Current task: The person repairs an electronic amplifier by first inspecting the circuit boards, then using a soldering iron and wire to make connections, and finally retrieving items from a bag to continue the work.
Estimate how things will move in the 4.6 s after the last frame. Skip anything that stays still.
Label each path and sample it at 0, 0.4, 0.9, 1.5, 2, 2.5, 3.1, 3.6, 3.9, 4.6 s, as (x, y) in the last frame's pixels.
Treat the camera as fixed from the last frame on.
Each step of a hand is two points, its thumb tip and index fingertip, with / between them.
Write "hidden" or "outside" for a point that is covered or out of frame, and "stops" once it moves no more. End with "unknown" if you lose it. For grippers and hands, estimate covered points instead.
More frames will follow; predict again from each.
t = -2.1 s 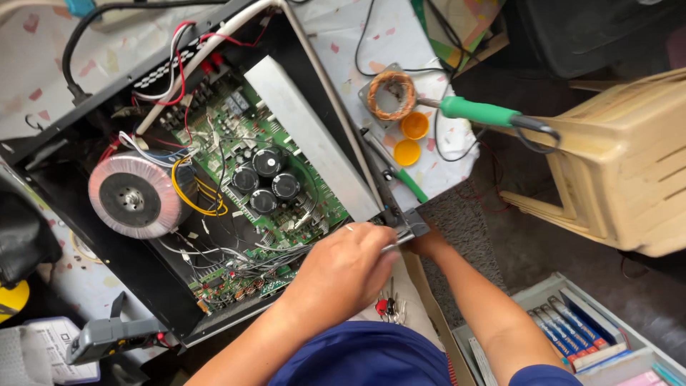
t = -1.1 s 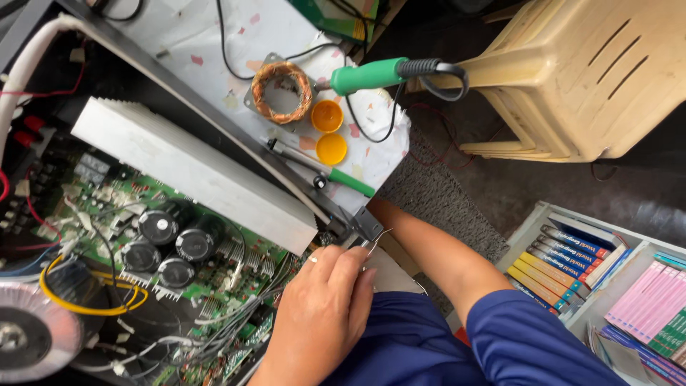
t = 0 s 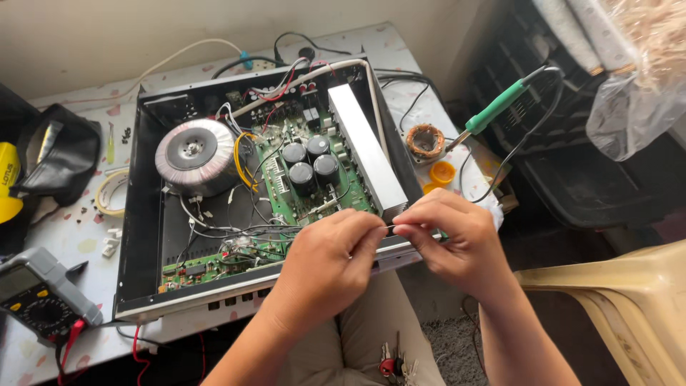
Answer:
green-handled soldering iron: (486, 116) (486, 116) (490, 100) (559, 155) (527, 180) (518, 178) (514, 177) (514, 178) (519, 178) (512, 192)
piece of solder wire: (389, 226) (383, 183) (428, 167) (426, 143) (430, 151) (422, 159) (423, 161) (422, 161) (423, 160) (427, 151)
left hand: (382, 232)/(381, 237) (367, 195)/(364, 204) (415, 174)/(405, 171) (409, 155)/(398, 154) (414, 157)/(408, 160) (414, 161)/(407, 167) (415, 163)/(408, 168) (417, 161)/(408, 169) (415, 163)/(407, 169) (411, 160)/(406, 161)
right hand: (403, 224)/(401, 219) (495, 152)/(495, 142) (475, 111)/(495, 89) (561, 151)/(578, 151) (530, 172)/(535, 175) (521, 170)/(526, 174) (516, 168)/(521, 170) (518, 169)/(523, 172) (520, 169)/(525, 171) (528, 189)/(520, 185)

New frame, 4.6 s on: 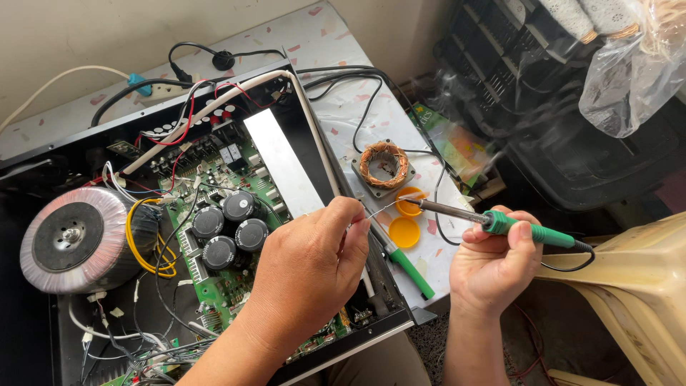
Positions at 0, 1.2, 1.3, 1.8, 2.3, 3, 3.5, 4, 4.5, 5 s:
green-handled soldering iron: (504, 224) (508, 228) (508, 227) (508, 224) (485, 234) (448, 258) (482, 250) (488, 241) (480, 239) (517, 243)
piece of solder wire: (383, 208) (382, 211) (383, 211) (377, 205) (364, 202) stops
left hand: (361, 225)/(355, 226) (359, 227)/(353, 229) (358, 227)/(353, 230) (354, 221)/(346, 226) (346, 216)/(336, 221) stops
right hand: (525, 226)/(513, 218) (525, 228)/(512, 221) (525, 228)/(512, 221) (523, 226)/(510, 219) (484, 238)/(499, 227) (435, 258)/(431, 264) (464, 250)/(476, 246) (490, 232)/(497, 246) (487, 236)/(494, 236) (515, 251)/(528, 240)

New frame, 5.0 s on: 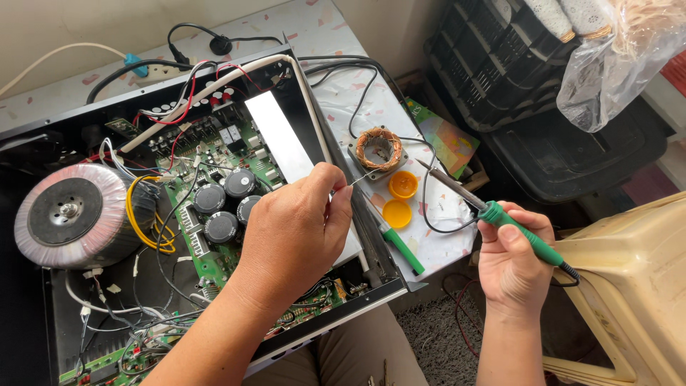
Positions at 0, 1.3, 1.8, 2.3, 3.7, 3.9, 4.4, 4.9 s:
green-handled soldering iron: (502, 220) (479, 214) (474, 229) (469, 226) (468, 227) (478, 228) (479, 211) (486, 210)
right hand: (500, 227)/(511, 217) (484, 209)/(487, 215) (465, 241)/(478, 235) (461, 239)/(476, 234) (457, 236)/(470, 228) (468, 236)/(481, 227) (489, 204)/(488, 215) (499, 199)/(495, 219)

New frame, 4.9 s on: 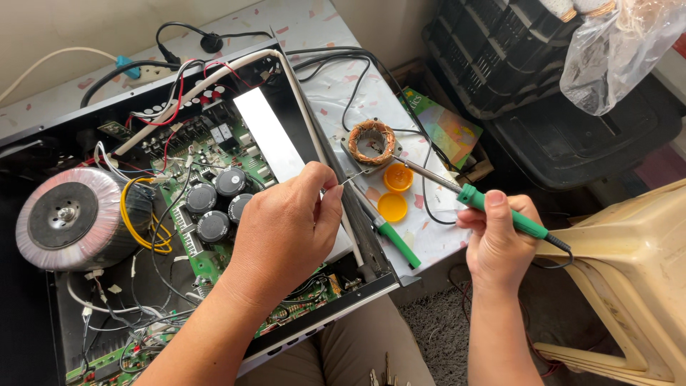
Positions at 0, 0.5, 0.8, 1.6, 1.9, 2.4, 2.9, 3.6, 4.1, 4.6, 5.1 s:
green-handled soldering iron: (482, 203) (502, 206) (482, 199) (474, 216) (476, 213) (504, 196) (478, 175) (486, 171) (536, 143) (479, 117) (442, 111)
right hand: (495, 191)/(491, 211) (521, 193)/(515, 204) (494, 191)/(495, 203) (468, 218)/(477, 211) (474, 214)/(481, 209) (505, 201)/(520, 189) (476, 167)/(492, 165) (473, 163)/(491, 163) (550, 124)/(548, 133) (471, 104)/(490, 111) (425, 115)/(449, 105)

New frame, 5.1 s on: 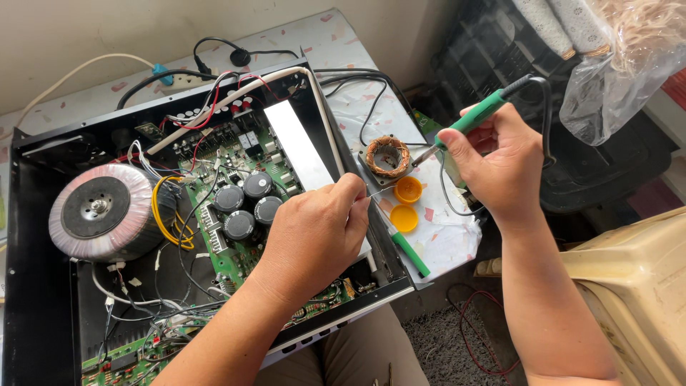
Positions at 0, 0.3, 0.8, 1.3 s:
left hand: (359, 202)/(351, 204) (361, 203)/(353, 207) (359, 202)/(352, 205) (217, 311)/(223, 308)
right hand: (444, 131)/(465, 123) (442, 138)/(455, 124) (412, 274)/(424, 215) (310, 306)/(302, 269)

